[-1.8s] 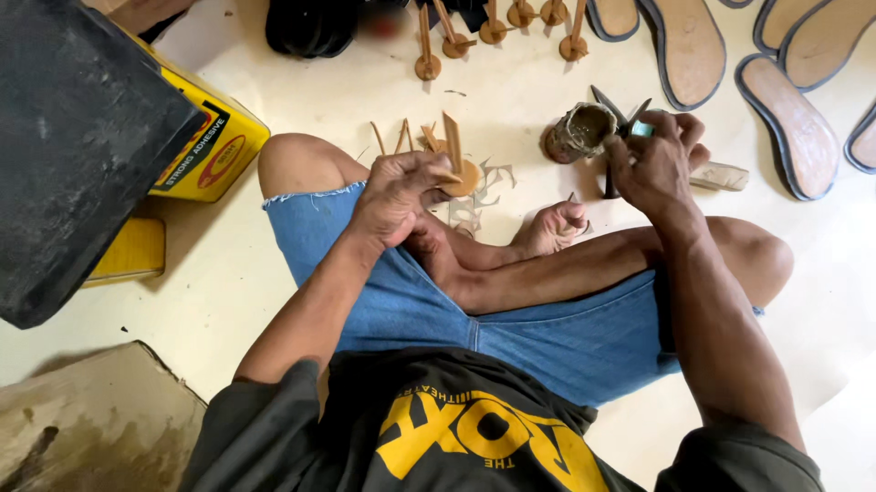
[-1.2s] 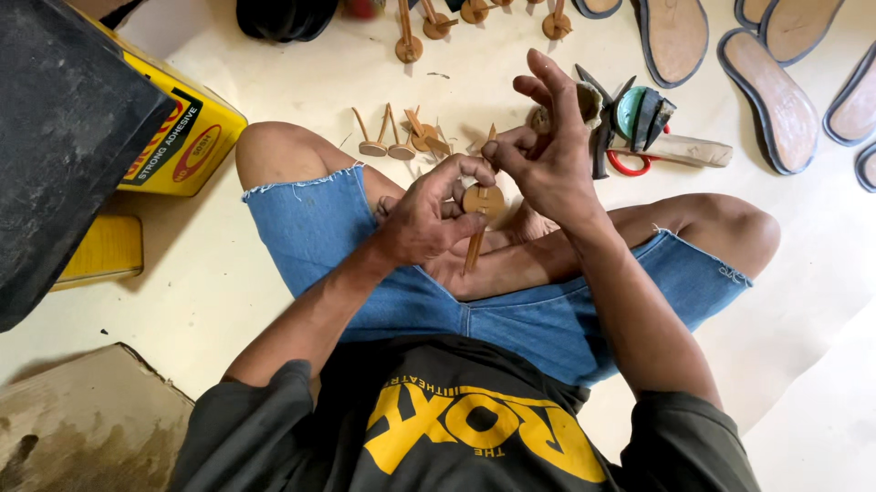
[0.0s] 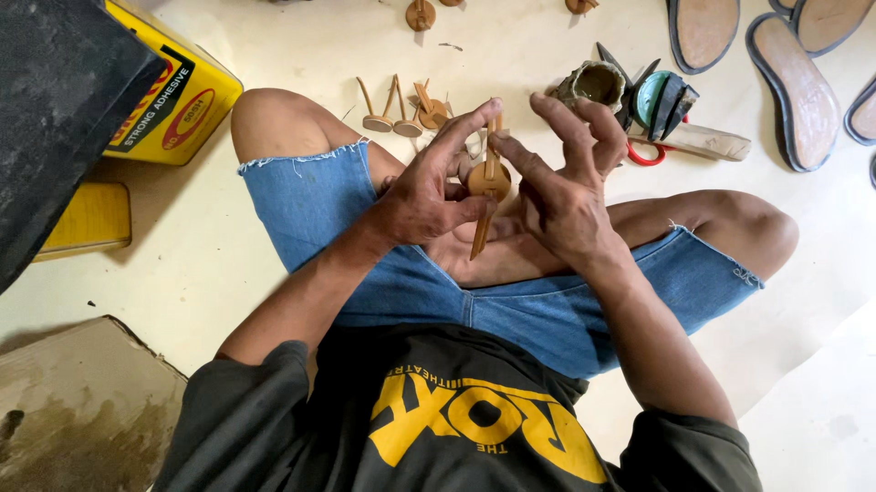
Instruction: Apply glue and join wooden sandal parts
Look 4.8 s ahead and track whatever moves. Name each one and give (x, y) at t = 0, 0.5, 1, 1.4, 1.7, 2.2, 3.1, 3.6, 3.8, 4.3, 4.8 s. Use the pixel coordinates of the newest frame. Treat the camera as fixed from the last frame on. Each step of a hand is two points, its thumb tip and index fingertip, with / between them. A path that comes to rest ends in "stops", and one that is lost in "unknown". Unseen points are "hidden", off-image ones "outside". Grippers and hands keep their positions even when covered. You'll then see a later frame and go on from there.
tan disc with straps: (489, 182) (487, 181) (484, 167) (481, 155) (486, 152) (481, 142) (483, 124) (477, 125) (489, 132) (485, 128) (479, 123)
left hand: (504, 203)/(499, 104) (496, 206)/(495, 99) (497, 195)/(487, 92) (469, 164)/(474, 90) (471, 160)/(449, 93) (476, 150)/(473, 129) (470, 126)/(473, 107) (464, 126)/(471, 110) (476, 134)/(482, 120) (471, 131)/(475, 114) (463, 123)/(469, 109)
right hand: (533, 162)/(494, 145) (524, 174)/(485, 167) (522, 181)/(488, 177) (537, 191)/(500, 172) (510, 179)/(483, 165) (526, 182)/(497, 166) (524, 172)/(486, 154) (532, 174)/(501, 169) (524, 161)/(486, 149) (531, 176)/(484, 157) (533, 184)/(501, 170)

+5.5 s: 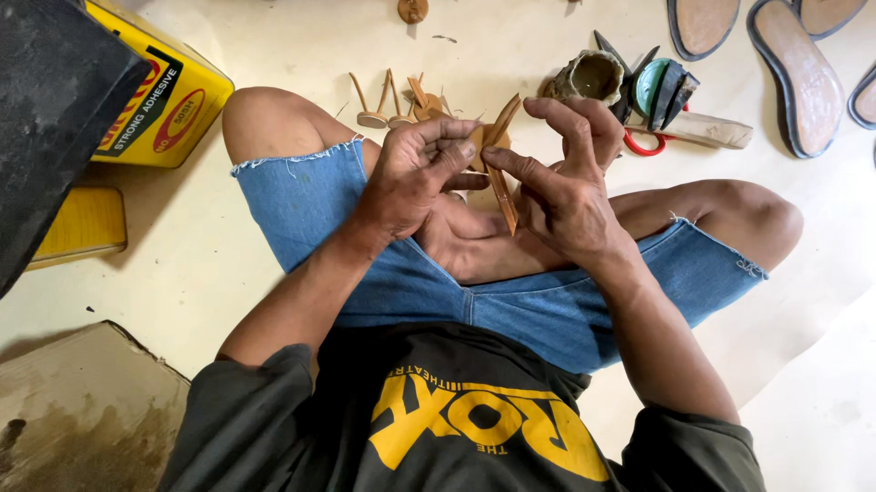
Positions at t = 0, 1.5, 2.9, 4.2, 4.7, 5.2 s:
tan disc with straps: (489, 146) (451, 112) (372, 28) stops
tan disc with straps: (371, 119) (371, 119) (382, 105) (461, 195) (482, 236) (461, 197)
left hand: (474, 144)/(485, 126) (438, 117)/(438, 96) (380, 105)/(361, 85) (445, 151)/(448, 147) (475, 209)/(487, 153) (474, 184)/(465, 113)
right hand: (525, 163)/(485, 157) (650, 113)/(669, 123) (626, 108)/(668, 29) (605, 87)/(619, 83) (503, 131)/(556, 46) (502, 192)/(485, 144)

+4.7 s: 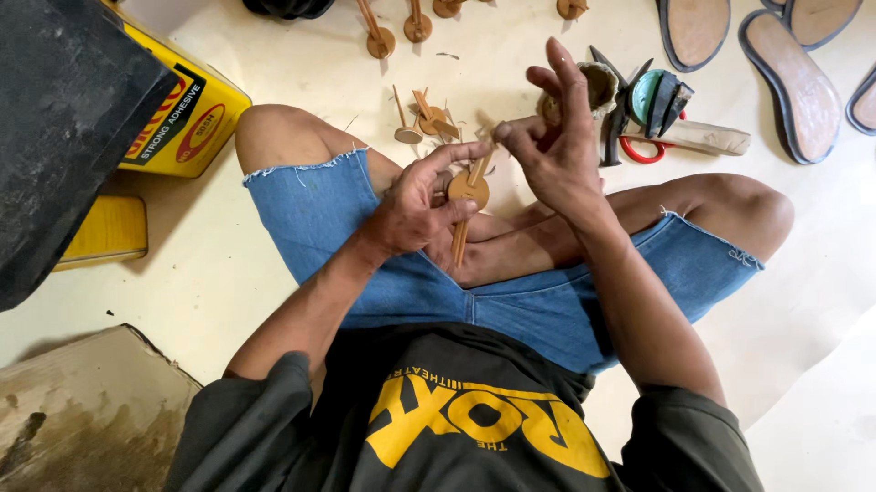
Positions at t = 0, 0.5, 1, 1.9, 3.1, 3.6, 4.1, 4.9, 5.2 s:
tan disc with straps: (468, 191) (462, 172) (473, 179) (467, 171) (467, 172) (469, 173) (467, 152) (461, 137) (457, 133)
left hand: (475, 203)/(486, 151) (474, 181)/(466, 115) (484, 192)/(483, 140) (486, 199)/(475, 136) (484, 200)/(477, 146) (487, 206)/(479, 147) (468, 170)/(461, 132) (450, 141)/(452, 131) (444, 133)/(446, 125)
right hand: (501, 130)/(547, 49) (501, 189)/(483, 140) (512, 182)/(475, 132) (525, 165)/(473, 163) (529, 168)/(488, 156) (521, 172)/(474, 151) (520, 177)/(479, 154) (511, 189)/(465, 161) (510, 178)/(467, 161)

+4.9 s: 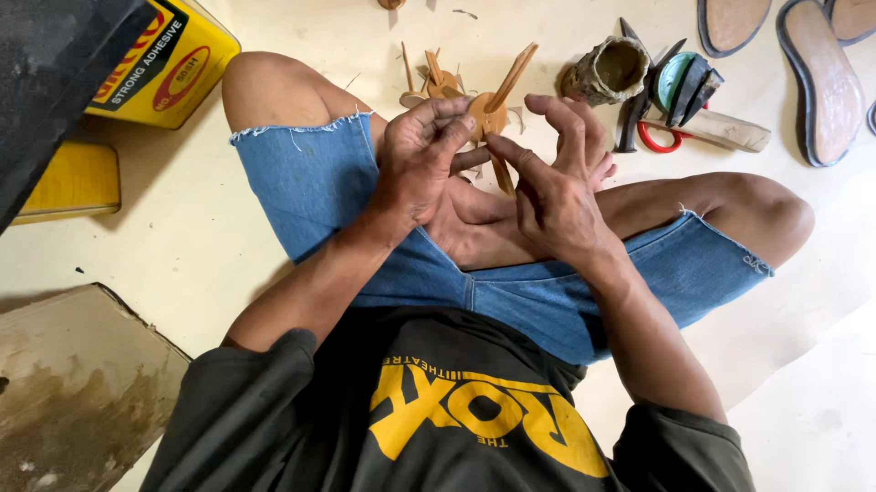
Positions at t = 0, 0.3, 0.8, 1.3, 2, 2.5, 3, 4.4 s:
tan disc with straps: (487, 115) (483, 109) (485, 106) (493, 113) (501, 120) (497, 117) (508, 130) (474, 92)
left hand: (471, 116)/(472, 105) (465, 107)/(466, 97) (467, 101)/(470, 89) (475, 111)/(479, 99) (482, 118)/(484, 104) (479, 115)/(480, 104) (487, 129)/(494, 115) (458, 94)/(459, 79)
right hand: (534, 177)/(488, 142) (534, 164)/(491, 142) (542, 143)/(492, 139) (548, 151)/(490, 143) (520, 132)/(495, 127) (553, 147)/(515, 125) (553, 134)/(514, 89) (537, 165)/(501, 164)

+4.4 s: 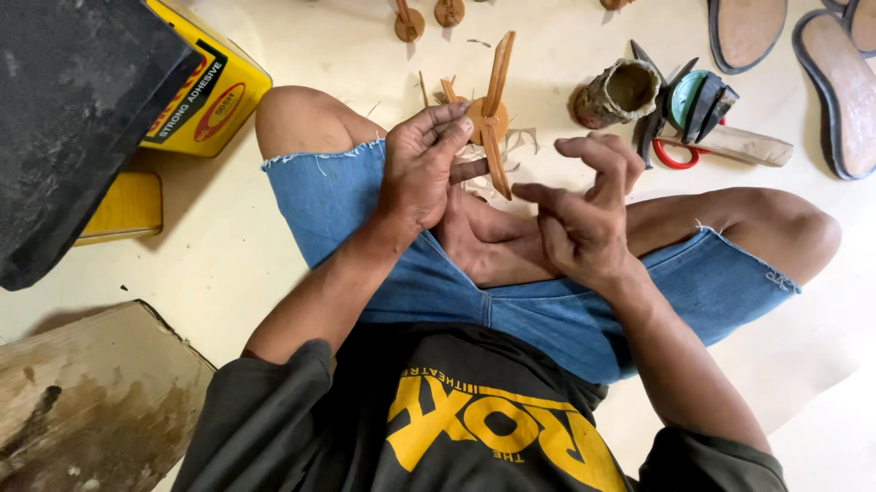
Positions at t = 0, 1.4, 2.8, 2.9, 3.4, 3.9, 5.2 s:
tan disc with straps: (486, 120) (378, 45) stops
tan disc with straps: (426, 101) (426, 101) (485, 160) (493, 170) (515, 187) (518, 190) (516, 174)
left hand: (472, 122)/(472, 108) (340, 39)/(346, 32) (490, 165)/(493, 99) (507, 181)/(505, 99) (531, 210)/(518, 97) (532, 215)/(527, 102) (516, 187)/(515, 97)
right hand: (548, 187)/(513, 186) (658, 126)/(715, 58) (646, 120)/(666, 128) (645, 106)/(657, 129) (547, 190)/(526, 139) (558, 173)/(515, 154) (565, 189)/(522, 183)

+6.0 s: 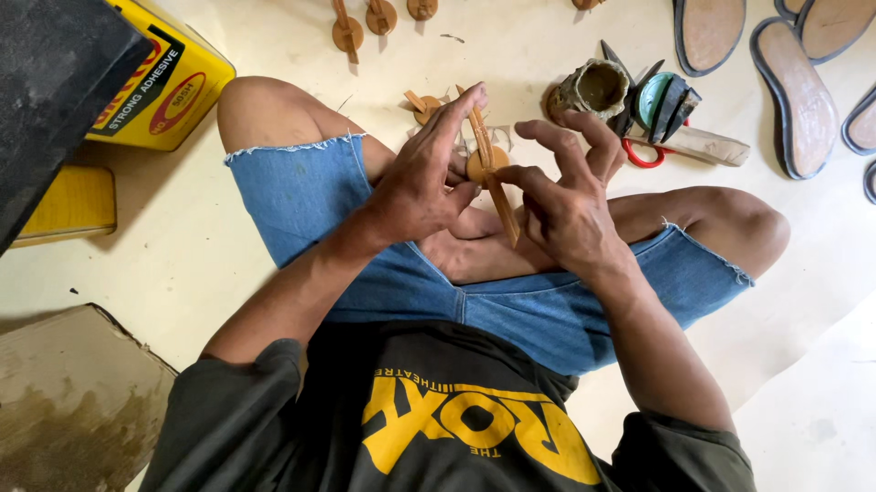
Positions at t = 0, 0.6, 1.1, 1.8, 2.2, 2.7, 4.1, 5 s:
tan disc with straps: (487, 164) (488, 150) (480, 133) (477, 122) (475, 120) (480, 131) (483, 136) (476, 133)
left hand: (481, 177)/(481, 89) (478, 167)/(464, 80) (476, 158)/(470, 119) (471, 142)/(477, 110) (468, 142)/(477, 117) (474, 153)/(479, 127) (482, 156)/(480, 133) (469, 146)/(487, 124)
right hand: (521, 176)/(497, 178) (536, 185)/(490, 166) (538, 176)/(501, 149) (535, 169)/(486, 144) (518, 169)/(490, 160) (535, 158)/(483, 144) (544, 184)/(491, 163) (545, 189)/(493, 189)

